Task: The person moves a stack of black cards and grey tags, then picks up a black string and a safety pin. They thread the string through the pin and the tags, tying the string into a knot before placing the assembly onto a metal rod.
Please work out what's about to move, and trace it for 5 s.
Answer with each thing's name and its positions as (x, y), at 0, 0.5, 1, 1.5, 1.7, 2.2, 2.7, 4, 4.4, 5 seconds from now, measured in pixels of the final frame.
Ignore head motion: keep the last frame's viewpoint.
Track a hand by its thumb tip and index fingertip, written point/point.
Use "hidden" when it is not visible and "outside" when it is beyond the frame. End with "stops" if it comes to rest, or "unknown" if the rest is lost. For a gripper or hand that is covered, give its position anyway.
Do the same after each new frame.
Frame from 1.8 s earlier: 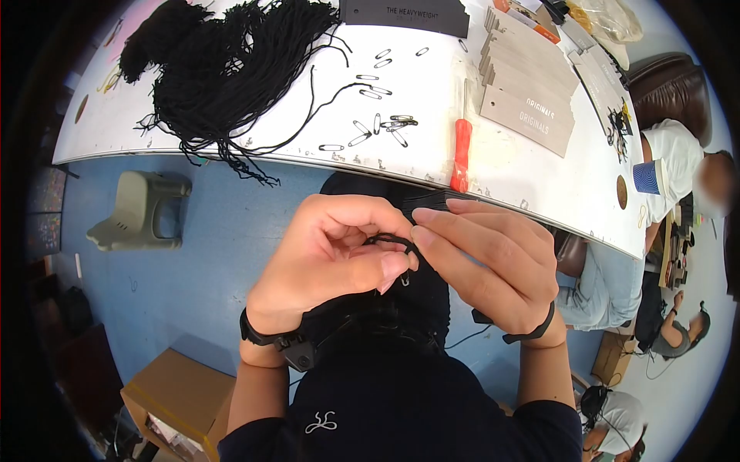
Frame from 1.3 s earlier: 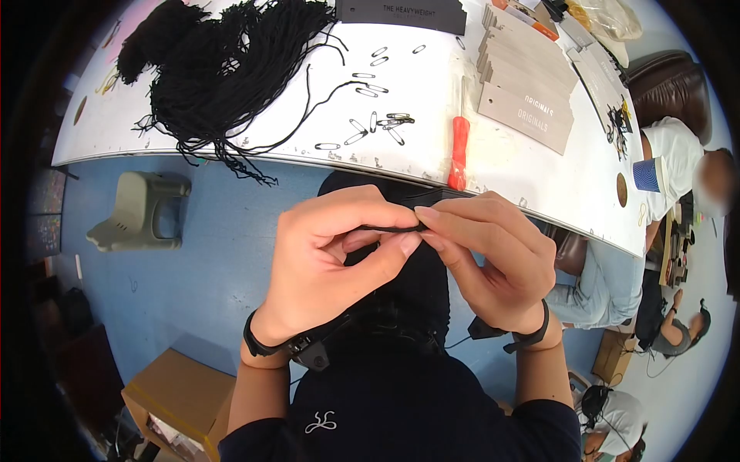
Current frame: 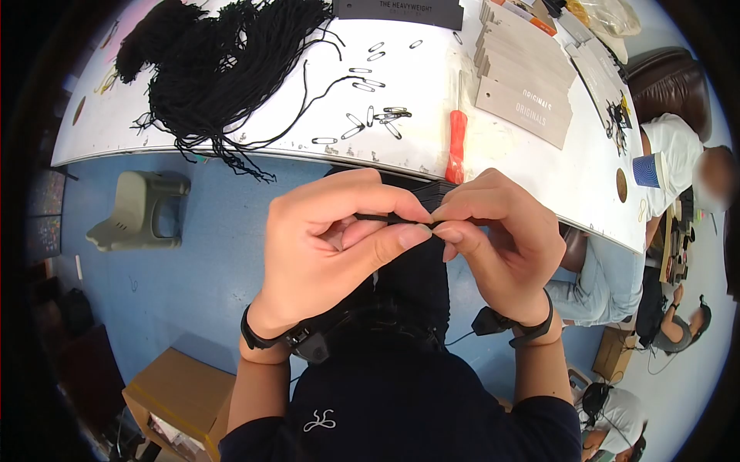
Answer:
black string with safety pin: (391, 218) (401, 211) (383, 213) (433, 233) (429, 234) (452, 272) (427, 281) hidden (352, 317) hidden
grey ORIGINALS tag: (523, 111) (523, 111) (523, 111) (523, 111) (523, 111) (523, 111) (523, 111) (523, 111) (532, 109) (465, 247)
left hand: (412, 239)/(403, 218) (401, 232)/(414, 200) (403, 235)/(415, 207) (398, 208)/(411, 152) (402, 214)/(416, 156) (414, 232)/(419, 165) (397, 227)/(374, 162) (333, 359)/(281, 359) (357, 315)/(352, 304) (401, 298)/(414, 297)
right hand: (429, 230)/(441, 210) (438, 211)/(447, 191) (449, 247)/(439, 220) (465, 244)/(472, 237) (497, 259)/(508, 239) (506, 314)/(527, 312) (468, 334)/(488, 339) (551, 200)/(566, 168) (556, 138)/(567, 125) (481, 258)/(493, 255)

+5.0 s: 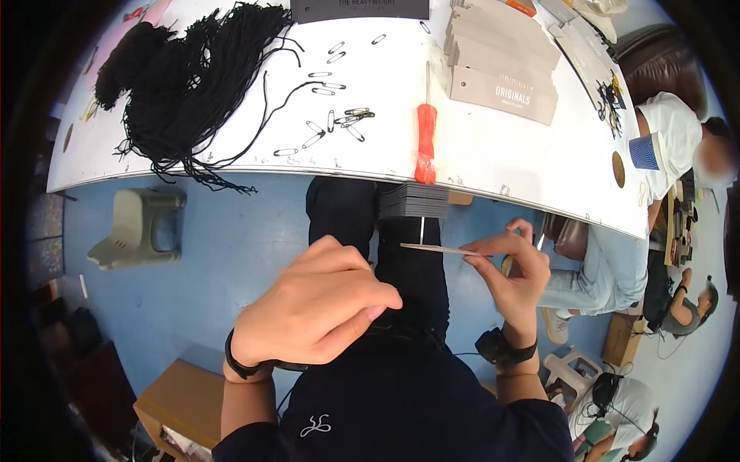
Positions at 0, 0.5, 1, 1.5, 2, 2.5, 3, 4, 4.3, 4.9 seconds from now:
black string with safety pin: hidden hidden hidden hidden (422, 241) (401, 263) (403, 255) (416, 276) (412, 275) (431, 257)
grey ORIGINALS tag: (442, 249) (426, 231) (422, 231) (426, 227) (428, 237) (414, 278) (401, 288) (371, 310) (366, 313) (346, 300)
black card: hidden hidden (423, 215) (423, 215) (428, 229) (415, 262) hidden hidden hidden (330, 282)
left hand: (376, 306)/(388, 306) (414, 282)/(423, 286) (395, 246)/(412, 240) (384, 241)/(412, 220) (394, 244)/(412, 229) (392, 276)/(401, 268) (392, 285)/(397, 276) (398, 293)/(398, 278) (393, 292)/(398, 277) (383, 294)/(369, 243)
right hand: (466, 258)/(479, 254) (434, 292)/(452, 241) (435, 249)/(432, 276) (429, 238)/(429, 267) (427, 241)/(424, 270) (404, 292)/(410, 294) (407, 255)/(411, 243) (416, 282)/(405, 264) (409, 289)/(401, 264) (488, 237)/(484, 233)

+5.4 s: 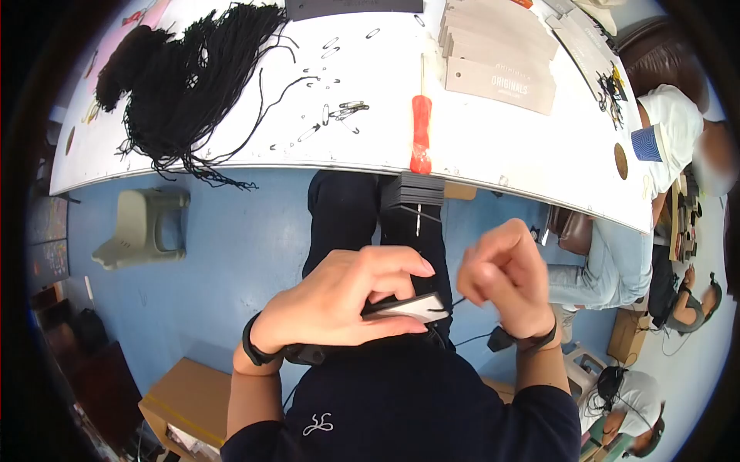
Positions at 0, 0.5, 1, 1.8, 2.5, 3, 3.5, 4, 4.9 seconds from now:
grey ORIGINALS tag: (409, 308) (598, 170) (588, 127) (581, 123) stops
black string: hidden hidden hidden hidden hidden (215, 170) (237, 180) (231, 202) (267, 220)
left hand: (417, 326)/(422, 267) (332, 241)/(316, 233) (216, 165)/(212, 145) (203, 137)/(196, 133) (156, 149)/(158, 155) (224, 174)/(217, 179) (233, 175)/(243, 177) (248, 238)/(262, 253) (207, 168)/(262, 165)
right hand: (473, 276)/(474, 258) (643, 194)/(632, 202) (623, 153)/(629, 149) (573, 154)/(571, 147) (564, 159)/(564, 152) (558, 163)/(556, 155) (529, 169)/(530, 157) (313, 270)/(261, 278) (408, 352)/(406, 341)

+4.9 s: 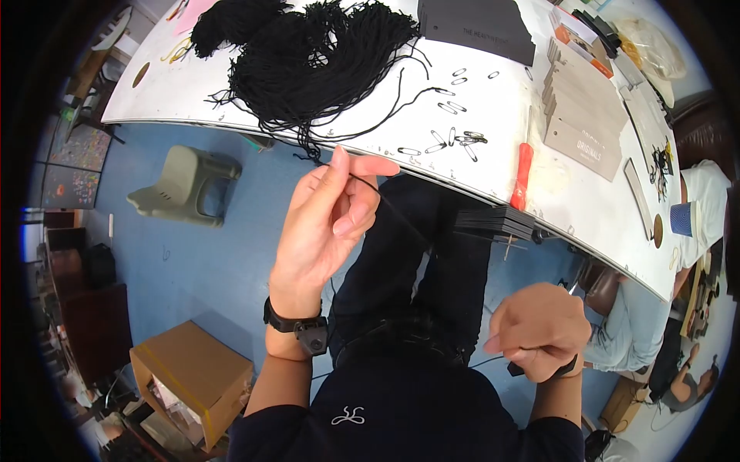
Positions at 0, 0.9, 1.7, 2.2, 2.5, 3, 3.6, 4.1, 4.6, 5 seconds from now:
black string: (399, 215) (452, 279) (431, 246) (467, 253) (453, 252) (433, 254) (457, 297) (464, 309) (459, 316) (461, 321)
left hand: (334, 148)/(393, 163) (425, 285)/(462, 282) (401, 188)/(427, 204) (436, 237)/(453, 239) (439, 240)/(456, 248) (436, 270)/(428, 292) (456, 330)/(439, 329) (459, 332)/(449, 329) (449, 341)/(440, 343) (450, 344)/(436, 340)
right hand: (492, 353)/(490, 344) (439, 310)/(429, 306) (442, 293)/(433, 293) (474, 290)/(463, 288) (457, 282)/(450, 282) (443, 305)/(455, 271) (465, 309)/(458, 284) (471, 307)/(466, 290) (471, 304)/(464, 285) (472, 306)/(449, 274)

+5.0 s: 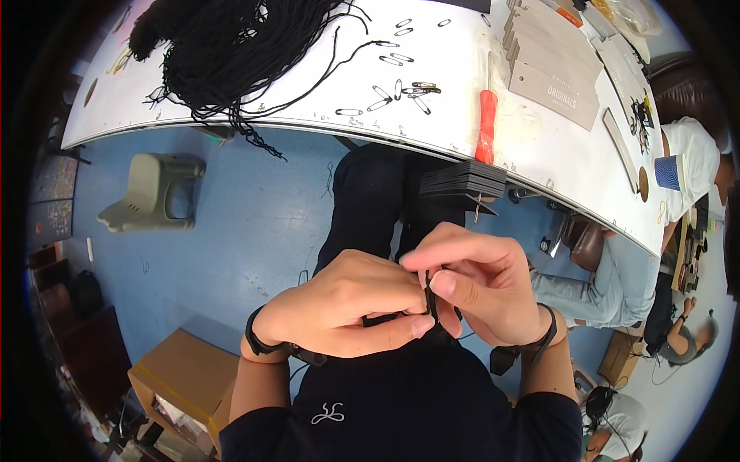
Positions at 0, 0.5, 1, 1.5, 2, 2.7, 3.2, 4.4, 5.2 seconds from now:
black string: (430, 300) (421, 284) (440, 264) (458, 254) (459, 259) (429, 243) (445, 251) (389, 154) (406, 142)
black safety pin: (422, 105) (422, 105) (422, 105) (422, 105) (422, 105) (422, 105) (422, 105) (420, 99) (417, 140)
left hand: (423, 327)/(406, 324) (404, 289)/(411, 274) (427, 252)/(443, 226) (441, 269)/(451, 252) (440, 269)/(448, 257) (449, 259)/(458, 257) (422, 263)/(416, 257) (378, 163)/(377, 155) (394, 156)/(390, 150)
right hand: (440, 283)/(407, 248) (451, 266)/(427, 264) (454, 274)/(440, 269) (476, 260)/(455, 236) (459, 269)/(451, 238) (467, 250)/(465, 240) (450, 240)/(455, 229) (447, 116)/(448, 112) (450, 154)/(446, 142)

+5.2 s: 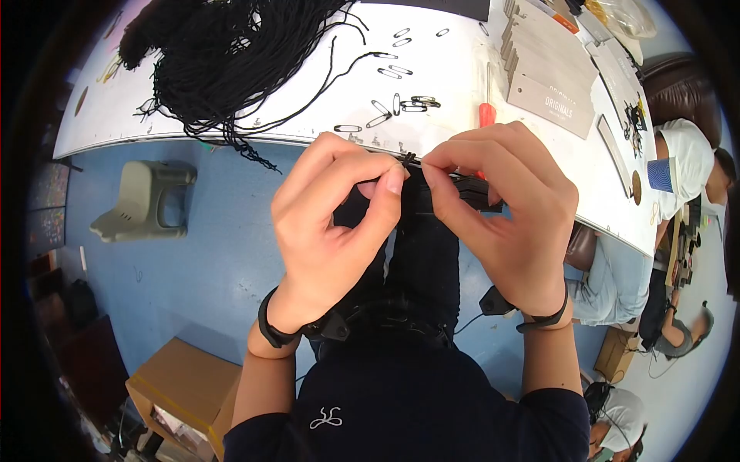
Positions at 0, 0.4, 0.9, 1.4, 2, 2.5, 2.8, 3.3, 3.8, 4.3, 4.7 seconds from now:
black string: (407, 161) (413, 169) (414, 172) (414, 179) (414, 187) (427, 197) (417, 221) (401, 243) (401, 257) (404, 254) (395, 231)
black safety pin: (419, 159) (419, 167) (424, 168) (424, 174) (431, 178) (440, 193) (430, 193) (434, 231) (438, 274) (442, 272) hidden
right hand: (450, 173)/(448, 163) (446, 181)/(444, 171) (454, 178)/(452, 166) (451, 188)/(450, 179) (454, 196)/(456, 172) (457, 200)/(466, 187) (462, 192)/(462, 180) (442, 266)/(446, 244) (444, 267)/(449, 241) (446, 251)/(450, 233) (459, 256)/(465, 238)

